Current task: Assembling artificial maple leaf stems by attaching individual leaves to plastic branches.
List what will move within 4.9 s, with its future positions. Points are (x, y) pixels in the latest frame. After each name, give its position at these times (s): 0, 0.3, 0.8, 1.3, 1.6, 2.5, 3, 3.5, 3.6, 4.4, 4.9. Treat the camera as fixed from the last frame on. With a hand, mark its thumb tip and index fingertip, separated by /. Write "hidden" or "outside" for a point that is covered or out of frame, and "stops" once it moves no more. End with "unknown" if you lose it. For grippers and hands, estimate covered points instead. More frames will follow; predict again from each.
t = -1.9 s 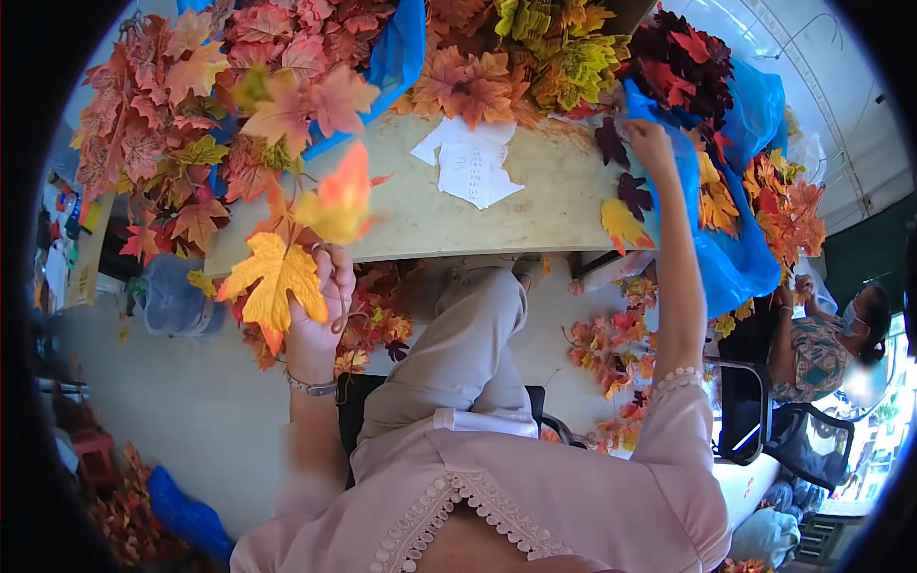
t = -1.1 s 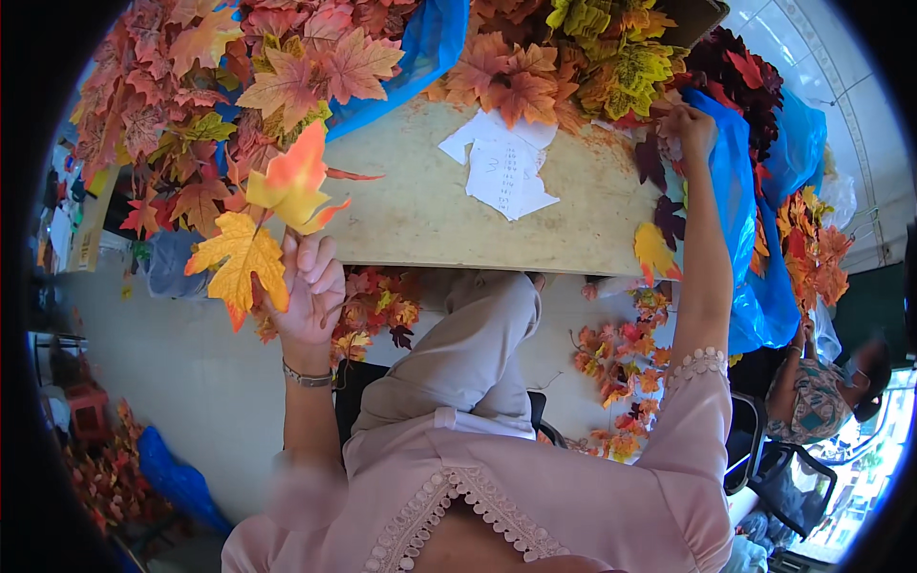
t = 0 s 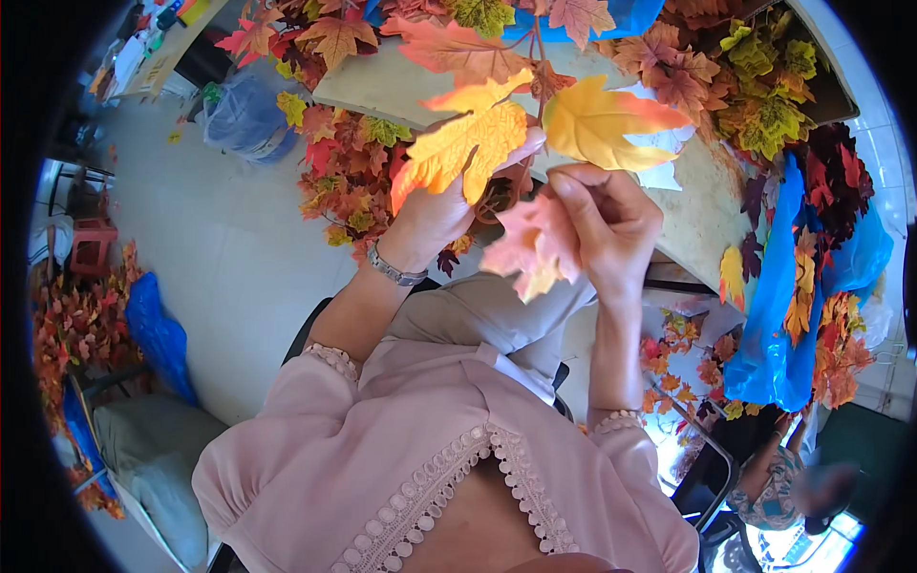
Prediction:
artificial maple vine with brown stem: (533, 115) (527, 120) (532, 130) (539, 134) (545, 146) (552, 157) (555, 160) (560, 163) (560, 163) (553, 160) (597, 102)
pale pink-orange maple leaf sprig: (533, 244) (514, 242) (507, 246) (507, 251) (516, 256) (527, 265) (530, 269) (543, 269) (553, 270) (575, 255) (612, 205)
left hand: (520, 141)/(529, 127) (492, 139)/(524, 131) (487, 173)/(524, 143) (491, 158)/(522, 153) (511, 194)/(518, 165) (529, 194)/(527, 177) (531, 201)/(537, 200) (546, 201)/(550, 198) (542, 204)/(551, 190) (518, 177)/(541, 171) (497, 217)/(529, 217)
right hand: (564, 186)/(562, 178) (549, 188)/(552, 169) (546, 197)/(548, 179) (546, 203)/(549, 185) (547, 207)/(550, 190) (554, 215)/(561, 199) (554, 219)/(558, 200) (563, 210)/(571, 185) (563, 212)/(573, 183) (563, 205)/(567, 169) (594, 124)/(597, 95)

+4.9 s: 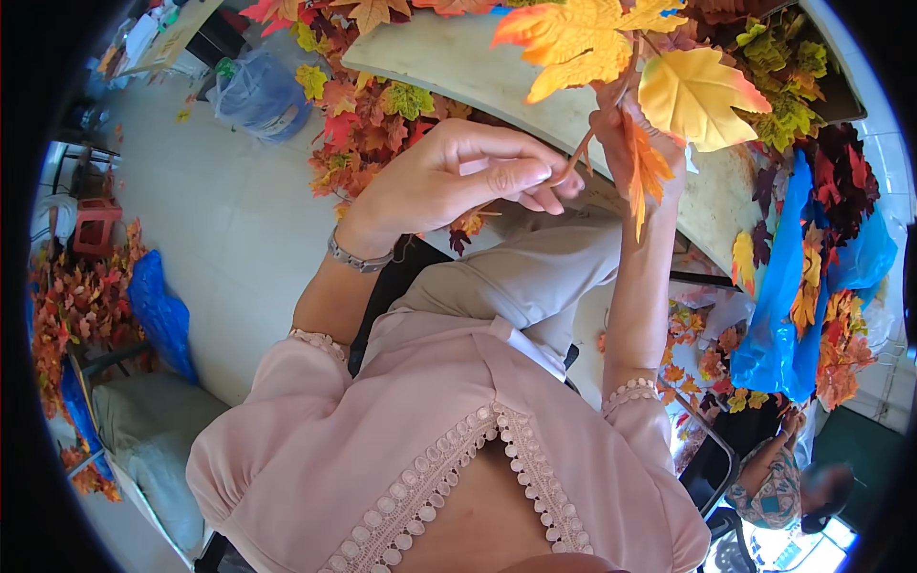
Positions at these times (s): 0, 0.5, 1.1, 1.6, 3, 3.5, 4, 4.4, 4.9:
artificial maple vine with brown stem: (630, 72) (682, 13) outside (436, 167) (542, 184) (553, 196) (544, 192) (534, 191) (527, 184)
pale pink-orange maple leaf sprig: (643, 168) (662, 153) (616, 174) (580, 193) (567, 221) (583, 210) (570, 219) (560, 215) (551, 190)
left hand: (540, 166)/(567, 173) (526, 159)/(534, 137) outside (532, 249)/(566, 238) (558, 185)/(550, 193) (568, 169)/(568, 177) (559, 174)/(563, 179) (550, 172)/(551, 182) (539, 165)/(542, 174)
right hand: (625, 95)/(626, 70) (654, 73)/(669, 28) outside (506, 169)/(478, 150) (554, 201)/(541, 191) (577, 210)/(590, 174) (616, 111)/(611, 102) outside outside

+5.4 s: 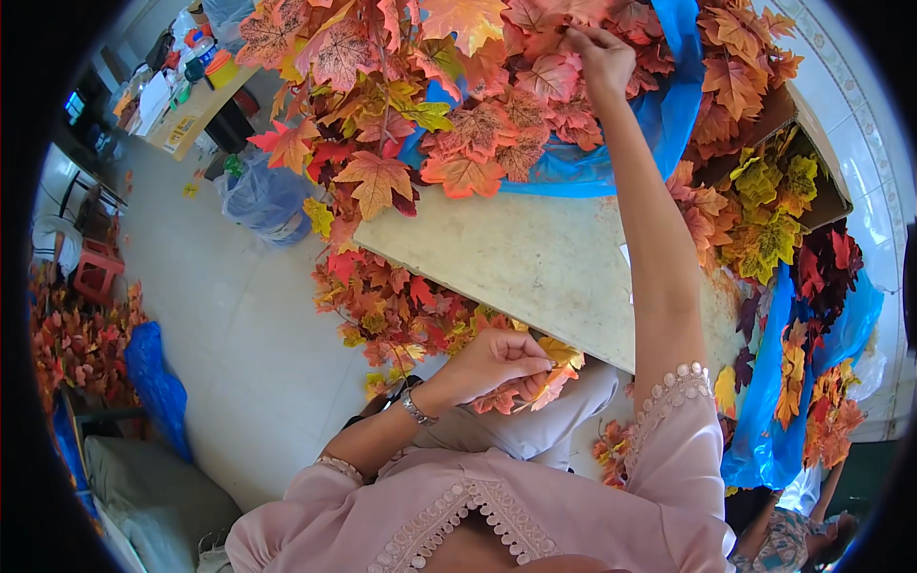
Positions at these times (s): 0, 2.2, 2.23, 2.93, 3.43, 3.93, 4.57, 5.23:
artificial maple vine with brown stem: (533, 375) (596, 401) (596, 401) (598, 404) (600, 401) (591, 408) (600, 412) (613, 384)
pale pink-orange maple leaf sprig: (552, 382) (627, 394) (626, 394) (628, 397) (624, 393) (616, 393) (633, 387) (638, 365)
orange-red maple leaf sprig: (570, 32) (561, 444) (561, 444) (557, 451) (559, 448) (562, 454) (587, 460) (579, 431)
left hand: (543, 362)/(544, 369) (601, 397)/(600, 396) (601, 397)/(601, 397) (604, 403)/(602, 405) (600, 409)/(596, 411) (590, 405)/(588, 404) (603, 408)/(597, 415) (564, 405)/(569, 397)
right hand: (569, 32)/(573, 30) (591, 414)/(610, 409) (592, 414)/(610, 411) (592, 417)/(612, 417) (595, 416)/(615, 413) (593, 420)/(616, 411) (611, 416)/(634, 401) (603, 399)/(625, 392)

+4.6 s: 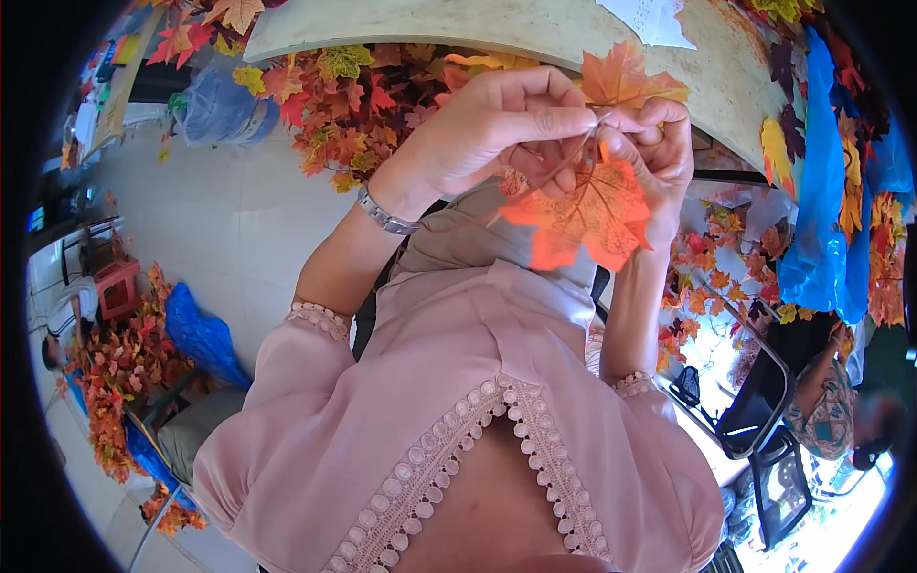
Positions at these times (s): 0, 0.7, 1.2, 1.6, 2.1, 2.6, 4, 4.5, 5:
artificial maple vine with brown stem: (587, 129) (601, 94) (596, 136) (611, 138) (596, 140) (609, 109) (620, 101) (616, 100) (618, 109)
orange-red maple leaf sprig: (587, 212) (568, 169) (595, 187) (608, 182) (616, 182) (627, 151) (687, 141) (684, 146) (679, 152)
red and dark purple maple leaf sprig: hidden hidden hidden (781, 22) (774, 30) (653, 188) (554, 210) (539, 207) (576, 238)
left hand: (582, 111)/(582, 131) (534, 132)/(536, 117) (551, 145)/(556, 144) (565, 137)/(564, 137) (562, 145)/(563, 144) (572, 115)/(572, 109) (580, 111)/(587, 114) (579, 109)/(588, 116) (580, 124)/(588, 132)
right hand: (610, 137)/(642, 117) (593, 118)/(624, 106) (839, 144)/(826, 127) (808, 44)/(804, 39) (788, 35)/(790, 35) (732, 245)/(730, 231) (584, 146)/(580, 130) (584, 146)/(580, 130) (594, 152)/(589, 139)

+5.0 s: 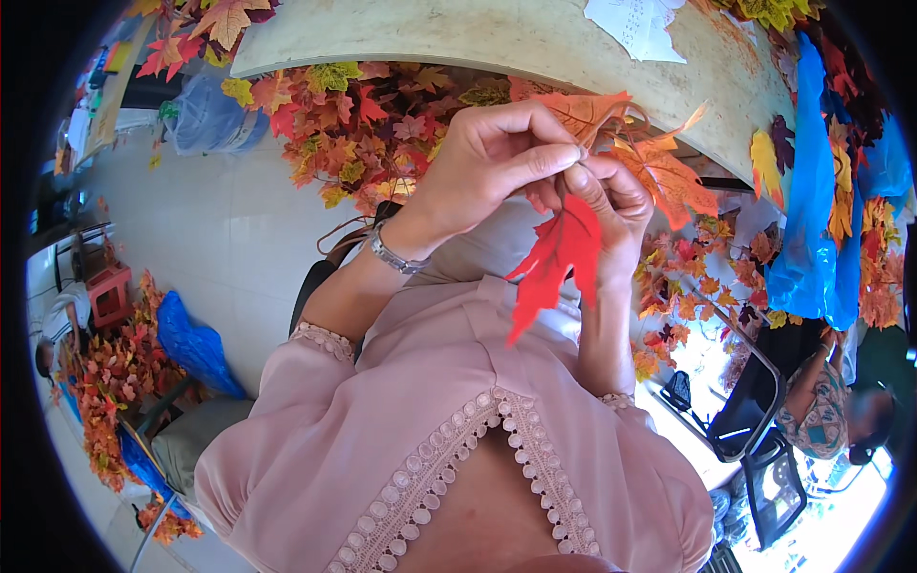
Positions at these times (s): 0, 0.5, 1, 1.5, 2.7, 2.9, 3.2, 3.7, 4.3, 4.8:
artificial maple vine with brown stem: (602, 129) (595, 133) (611, 147) (616, 144) (433, 57) (433, 58) (443, 50) (440, 27) (457, 15) (535, 38)
orange-red maple leaf sprig: (662, 172) (670, 164) (673, 175) (689, 150) (513, 22) (509, 26) (524, 14) outside outside (588, 8)
red and dark purple maple leaf sprig: (559, 258) (542, 261) (557, 270) (583, 246) (534, 154) (528, 150) (540, 122) (533, 84) (545, 65) (577, 76)
yellow-green maple leaf sprig: hidden hidden hidden hidden outside outside outside (712, 34) (731, 62) (544, 200)
left hand: (562, 146)/(571, 154) (570, 154)/(574, 159) (593, 156)/(593, 171) (544, 172)/(558, 202) (406, 174)/(433, 170) (413, 163)/(438, 162) (445, 133)/(461, 134) (452, 97)/(461, 102) (502, 84)/(505, 89) (550, 114)/(545, 111)
right hand: (577, 172)/(572, 159) (571, 185)/(567, 181) (590, 173)/(583, 167) (613, 156)/(604, 145) outside/(795, 10) outside/(790, 5) unknown

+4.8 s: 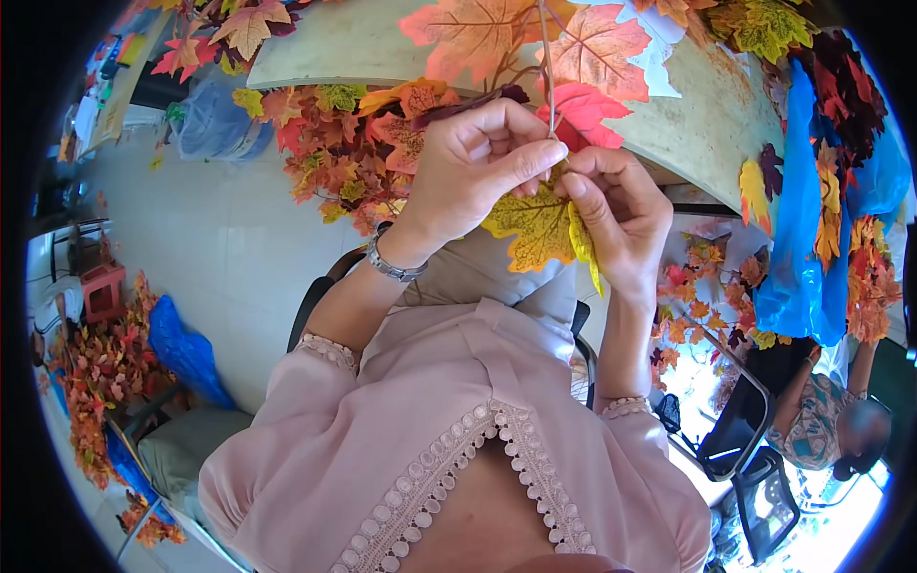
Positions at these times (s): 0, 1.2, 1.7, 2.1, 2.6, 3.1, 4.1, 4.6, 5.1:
artificial maple vine with brown stem: (545, 79) (579, 97) (592, 99) (597, 107) (604, 110) (607, 111) (621, 120) (600, 110) (631, 127)
orange-red maple leaf sprig: (595, 52) (630, 94) (650, 89) (653, 91) (660, 107) (660, 117) (674, 142) (638, 91) (668, 108)
red and dark purple maple leaf sprig: (580, 115) (583, 136) (604, 131) (603, 131) (605, 141) (608, 145) (629, 157) (603, 142) (616, 145)
yellow-green maple leaf sprig: (545, 229) (550, 236) (561, 231) (550, 234) (553, 240) (552, 252) (573, 270) (584, 277) (612, 239)
left hand: (555, 151)/(550, 147) (558, 174)/(556, 173) (573, 156)/(575, 152) (570, 167)/(570, 160) (572, 179)/(574, 171) (574, 174)/(578, 173) (581, 167)/(594, 163) (589, 191)/(581, 187) (537, 161)/(566, 172)
right hand: (571, 181)/(573, 168) (575, 185)/(575, 175) (588, 192)/(591, 174) (583, 197)/(589, 184) (585, 198)/(591, 185) (589, 199)/(587, 187) (599, 209)/(595, 200) (596, 200)/(579, 200) (633, 177)/(618, 164)

